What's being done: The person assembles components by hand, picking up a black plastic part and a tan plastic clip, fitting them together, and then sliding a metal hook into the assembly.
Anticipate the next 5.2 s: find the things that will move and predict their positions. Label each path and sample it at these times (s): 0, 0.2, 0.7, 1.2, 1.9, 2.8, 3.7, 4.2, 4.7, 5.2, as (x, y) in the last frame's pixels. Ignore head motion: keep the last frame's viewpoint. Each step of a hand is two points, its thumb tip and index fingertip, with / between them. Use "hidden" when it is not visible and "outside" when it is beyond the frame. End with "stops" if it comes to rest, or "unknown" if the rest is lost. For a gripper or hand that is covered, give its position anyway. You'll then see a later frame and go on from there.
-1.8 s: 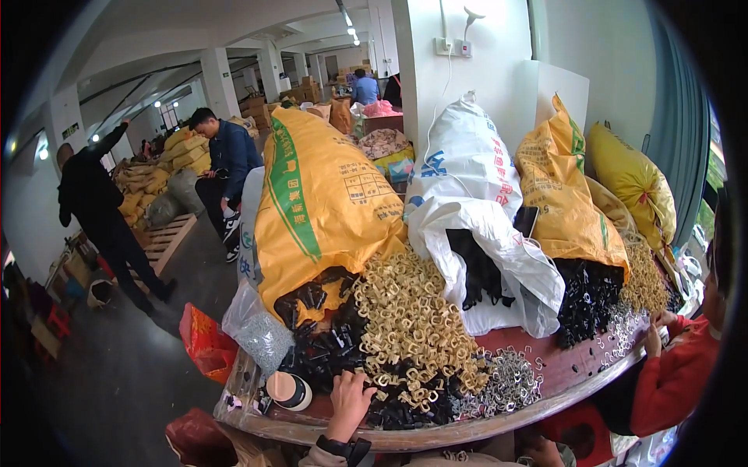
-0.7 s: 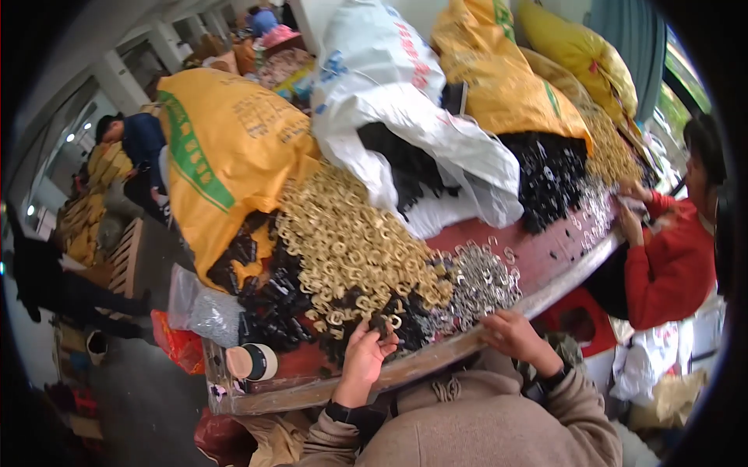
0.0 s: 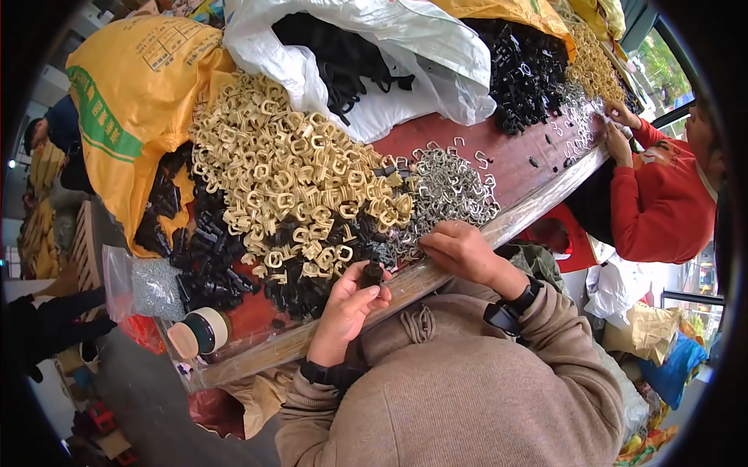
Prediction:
black plastic inner part: (372, 274) (367, 281) (354, 277) (363, 278) (373, 268) (385, 254) (383, 252) (382, 251) (392, 254) (389, 248)
left hand: (375, 286)/(379, 268) (381, 290)/(378, 276) (374, 278)/(373, 274) (383, 279)/(382, 274) (391, 267)/(391, 264) (405, 249)/(400, 242) unknown
right hand: (431, 253)/(427, 241) (420, 243)/(417, 234) (415, 244)/(417, 237) (421, 236)/(425, 233) (415, 242)/(418, 239) (410, 241)/(412, 251) (407, 253)/(409, 255) (413, 247)/(414, 249) (419, 254)/(418, 249) (421, 254)/(421, 249)

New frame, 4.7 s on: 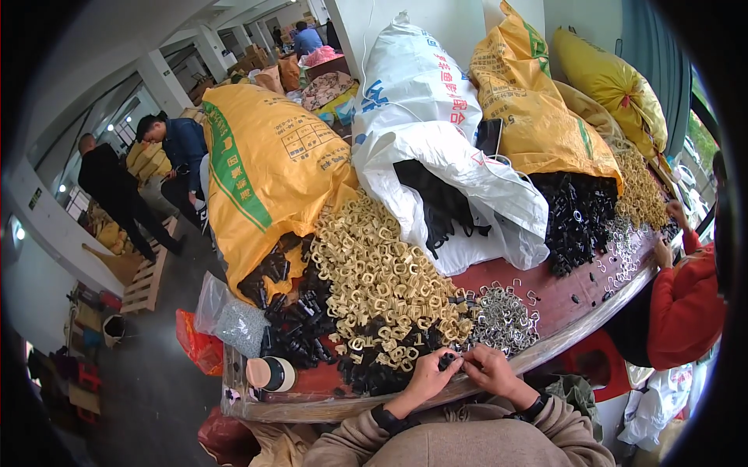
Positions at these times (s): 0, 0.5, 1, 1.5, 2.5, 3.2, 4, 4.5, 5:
black plastic inner part: (446, 362) (446, 357) (456, 353) (463, 358) (473, 361) (472, 351) stops
metal U-shaped hook: hidden hidden hidden hidden hidden hidden (500, 330) (482, 346) (486, 345)
left hand: (459, 359)/(457, 358) (461, 356)/(461, 359) (455, 349)/(465, 342) (462, 358)/(469, 351) (469, 365)/(478, 365) (464, 351)/(473, 350) (461, 347)/(470, 346) stops
right hand: (467, 364)/(468, 361) (468, 364)/(470, 360) (470, 366)/(471, 361) (472, 367)/(474, 362) (479, 372)/(486, 369) (498, 330)/(502, 324) (505, 325)/(504, 334) (486, 347)/(489, 351) (492, 347)/(496, 348)

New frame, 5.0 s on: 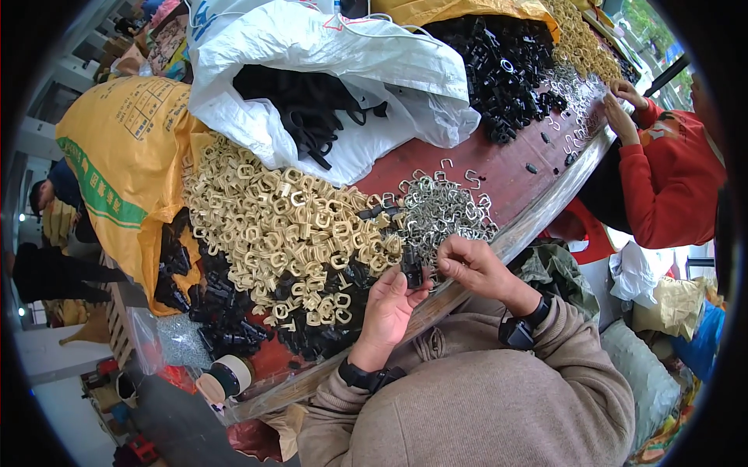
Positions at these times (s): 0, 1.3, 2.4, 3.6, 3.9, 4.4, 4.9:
black plastic inner part: (413, 269) (408, 273) (395, 274) (405, 267) (399, 265) (386, 269) (395, 260)
tan plastic clip: hidden hidden hidden (410, 280) (400, 283) (390, 282) (399, 274)
left hand: (400, 276)/(413, 265) (400, 280)/(409, 275) (391, 289)/(401, 276) (405, 288)/(413, 276) (395, 285)/(403, 272) (385, 286)/(393, 274) (394, 279)/(397, 266)
right hand: (440, 265)/(445, 263) (420, 285)/(424, 280) (417, 270)/(414, 257) (413, 274)/(419, 266) (399, 220)/(400, 213) (391, 221)/(390, 218) (414, 250)/(403, 237)

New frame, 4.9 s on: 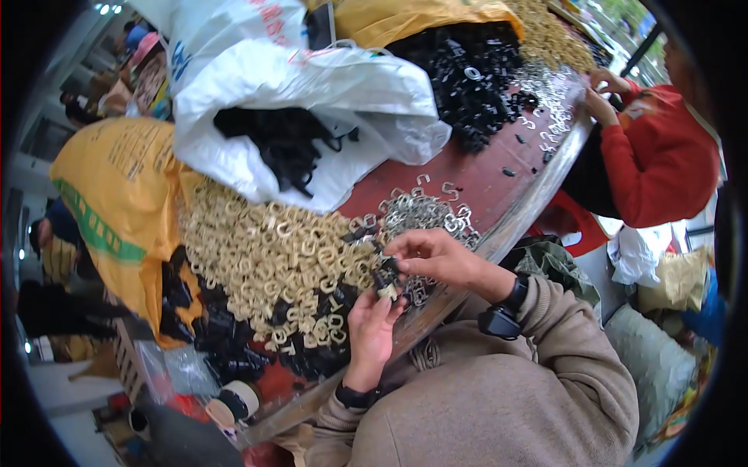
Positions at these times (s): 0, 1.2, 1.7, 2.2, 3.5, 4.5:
black plastic inner part: (382, 279) (391, 290) (404, 296) hidden (401, 300) (391, 301)
tan plastic clip: (387, 292) (391, 300) hidden hidden (400, 302) hidden
small black plastic piece: (390, 265) (389, 284) hidden hidden hidden hidden
black plastic handle housing: hidden hidden hidden (318, 155) (432, 293) (420, 304)
left hand: (382, 298)/(385, 285) (382, 300)/(399, 294) (395, 304)/(404, 291) (404, 304)/(408, 288) (400, 303)/(402, 289) (411, 312)/(388, 272)
right hand: (398, 268)/(385, 258) (388, 275)/(382, 261) (297, 152)/(288, 140) (324, 166)/(321, 143) (443, 305)/(425, 280) (431, 335)/(406, 281)

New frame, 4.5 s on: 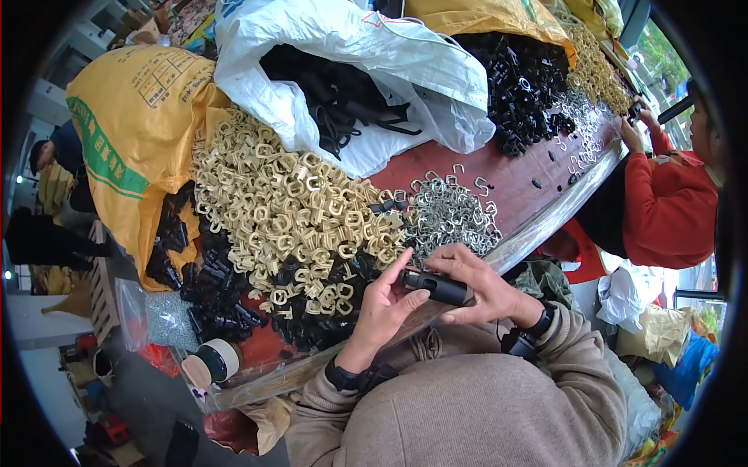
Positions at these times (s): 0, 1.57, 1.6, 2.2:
right hand: (445, 320)/(432, 260) (467, 275)/(415, 247) (466, 275)/(415, 247) (442, 283)/(422, 271)

